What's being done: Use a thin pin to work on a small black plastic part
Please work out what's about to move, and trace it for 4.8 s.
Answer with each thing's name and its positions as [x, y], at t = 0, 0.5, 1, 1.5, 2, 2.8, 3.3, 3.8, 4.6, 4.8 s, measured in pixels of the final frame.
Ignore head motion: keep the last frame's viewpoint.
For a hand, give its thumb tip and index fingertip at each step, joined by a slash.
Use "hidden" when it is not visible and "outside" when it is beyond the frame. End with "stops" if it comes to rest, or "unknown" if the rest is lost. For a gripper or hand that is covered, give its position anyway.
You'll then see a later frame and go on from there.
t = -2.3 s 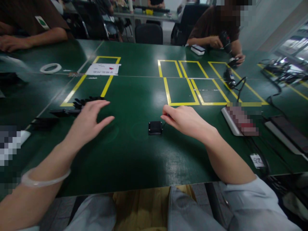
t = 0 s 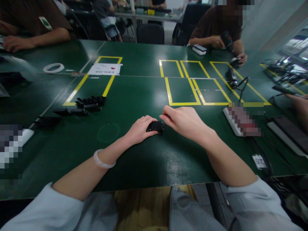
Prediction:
right hand: [163, 116]/[166, 116] [163, 117]/[166, 117] [163, 117]/[165, 116] [164, 116]/[164, 116] [164, 117]/[164, 116] [165, 109]/[167, 110] [165, 107]/[167, 108] [165, 108]/[167, 109] [162, 106]/[165, 109] [161, 106]/[164, 107]

